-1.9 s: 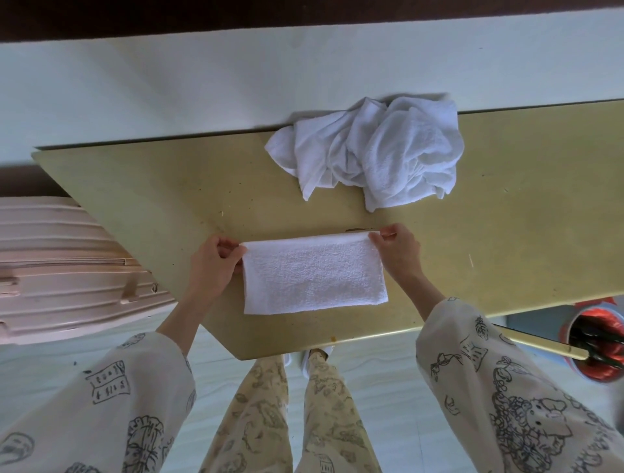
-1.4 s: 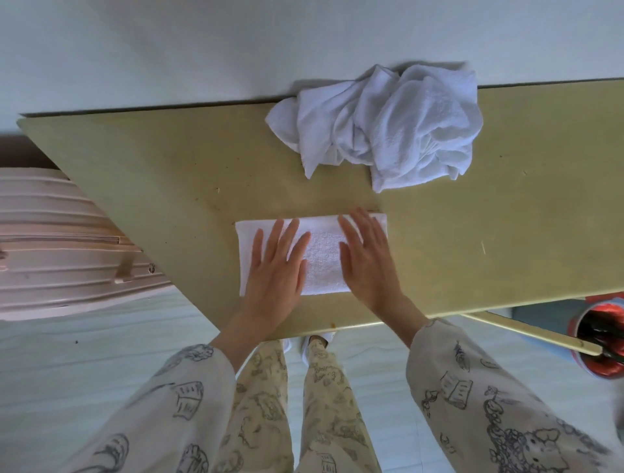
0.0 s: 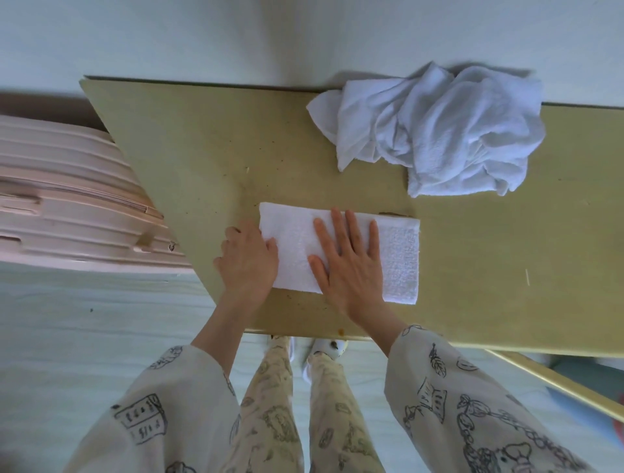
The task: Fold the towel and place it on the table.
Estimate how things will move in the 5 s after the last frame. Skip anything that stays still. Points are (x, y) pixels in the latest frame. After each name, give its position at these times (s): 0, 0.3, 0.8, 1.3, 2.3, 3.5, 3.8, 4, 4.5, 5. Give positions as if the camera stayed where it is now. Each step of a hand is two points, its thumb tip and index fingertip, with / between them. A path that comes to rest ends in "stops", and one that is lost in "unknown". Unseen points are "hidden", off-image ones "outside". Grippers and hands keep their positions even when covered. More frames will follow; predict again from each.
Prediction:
white towel: (338, 253) (339, 254) (336, 252) (369, 254) (381, 255) (372, 257) (375, 257) (375, 262) (370, 276) (345, 236)
left hand: (267, 237)/(251, 235) (277, 245)/(271, 251) (273, 236)/(275, 230) (361, 235)/(358, 213) (384, 243)/(395, 231) (368, 285)/(361, 232) (368, 261)/(363, 232) (337, 247)/(349, 227) (361, 250)/(354, 242) (336, 216)/(345, 202)
right hand: (314, 254)/(322, 219) (313, 253)/(322, 220) (312, 253)/(320, 220) (422, 273)/(408, 262) (412, 271)/(405, 270) (375, 263)/(397, 236) (395, 253)/(408, 225) (418, 255)/(418, 248) (405, 261)/(408, 250) (366, 223)/(360, 230)

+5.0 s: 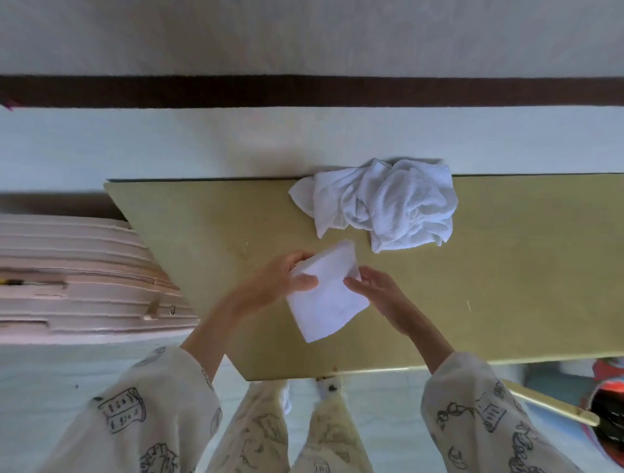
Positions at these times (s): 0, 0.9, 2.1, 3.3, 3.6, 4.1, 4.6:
white towel: (328, 292) outside hidden hidden hidden hidden hidden

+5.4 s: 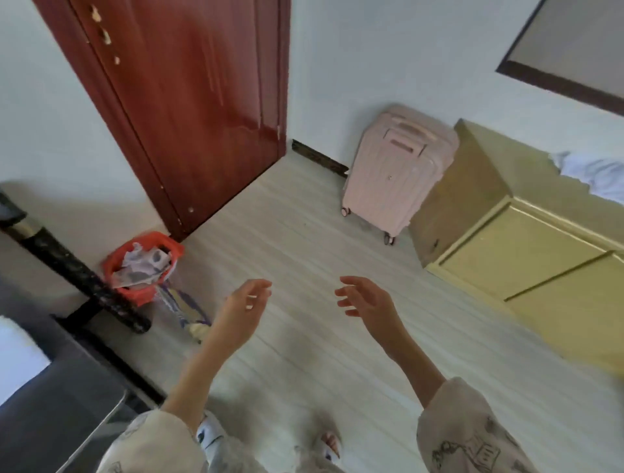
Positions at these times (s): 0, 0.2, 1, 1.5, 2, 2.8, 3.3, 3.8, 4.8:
white towel: (575, 166) (575, 166) (575, 166) (575, 166) (575, 166) outside (620, 132) (614, 129) (557, 199)
left hand: (266, 291)/(272, 287) (394, 281)/(398, 272) (596, 194)/(595, 195) (595, 186)/(590, 188) (575, 175)/(563, 168) outside outside (601, 101)/(605, 101) (533, 171)/(528, 174)
right hand: (347, 289)/(339, 282) (482, 303)/(471, 294) outside outside (614, 190)/(615, 177) outside outside outside (594, 192)/(590, 197)

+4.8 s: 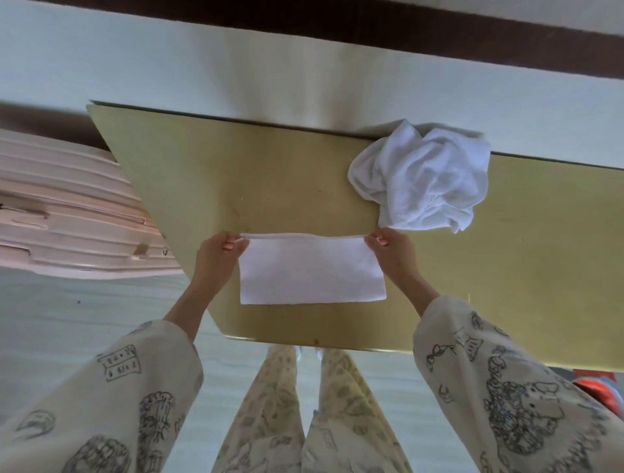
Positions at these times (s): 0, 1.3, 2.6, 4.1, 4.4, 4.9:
white towel: (311, 269) (310, 266) (313, 263) (338, 263) (339, 261) (343, 261)
left hand: (244, 240)/(243, 242) (243, 231)/(239, 237) (294, 262)/(296, 236) (331, 254)/(328, 243) (359, 256)/(353, 240) (371, 258)/(369, 243)
right hand: (368, 236)/(368, 239) (371, 230)/(372, 235) (332, 265)/(338, 236) (386, 270)/(373, 263) (389, 275)/(375, 269) (386, 272)/(372, 271)

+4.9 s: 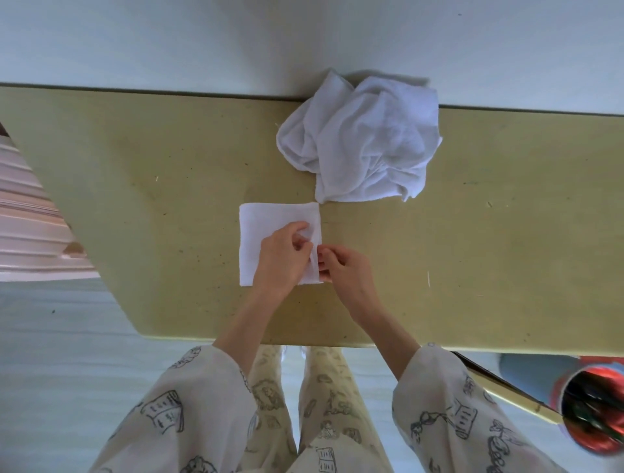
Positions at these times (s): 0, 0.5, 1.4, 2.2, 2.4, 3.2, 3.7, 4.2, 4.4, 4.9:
white towel: (280, 243) (282, 244) (284, 244) (283, 243) (284, 244) (280, 245) (287, 245) (286, 248) (291, 255) (278, 277)
left hand: (306, 236)/(306, 219) (256, 247)/(264, 232) (285, 281)/(291, 278) (259, 275)/(265, 243) (266, 265)/(267, 242) (267, 290)/(251, 218) (278, 262)/(261, 219) (287, 224)/(269, 201) (302, 233)/(281, 207) (294, 260)/(294, 241)
right hand: (324, 251)/(310, 251) (321, 250)/(317, 248) (329, 252)/(329, 235) (291, 250)/(297, 216) (291, 251)/(297, 216) (291, 253)/(297, 217) (298, 259)/(306, 220) (331, 230)/(329, 227) (319, 239)/(327, 232) (293, 262)/(293, 240)

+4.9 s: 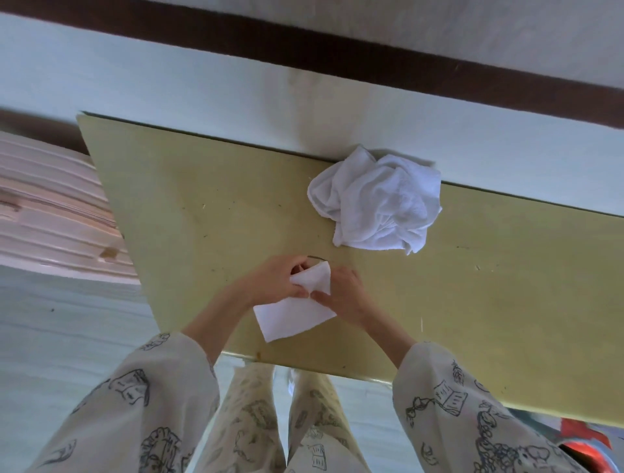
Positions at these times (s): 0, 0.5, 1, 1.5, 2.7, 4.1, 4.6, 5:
white towel: (294, 304) (55, 425) hidden hidden hidden hidden hidden hidden
left hand: (311, 291)/(313, 275) (90, 331)/(84, 346) unknown
right hand: (308, 293)/(310, 274) (144, 323)/(159, 333) unknown

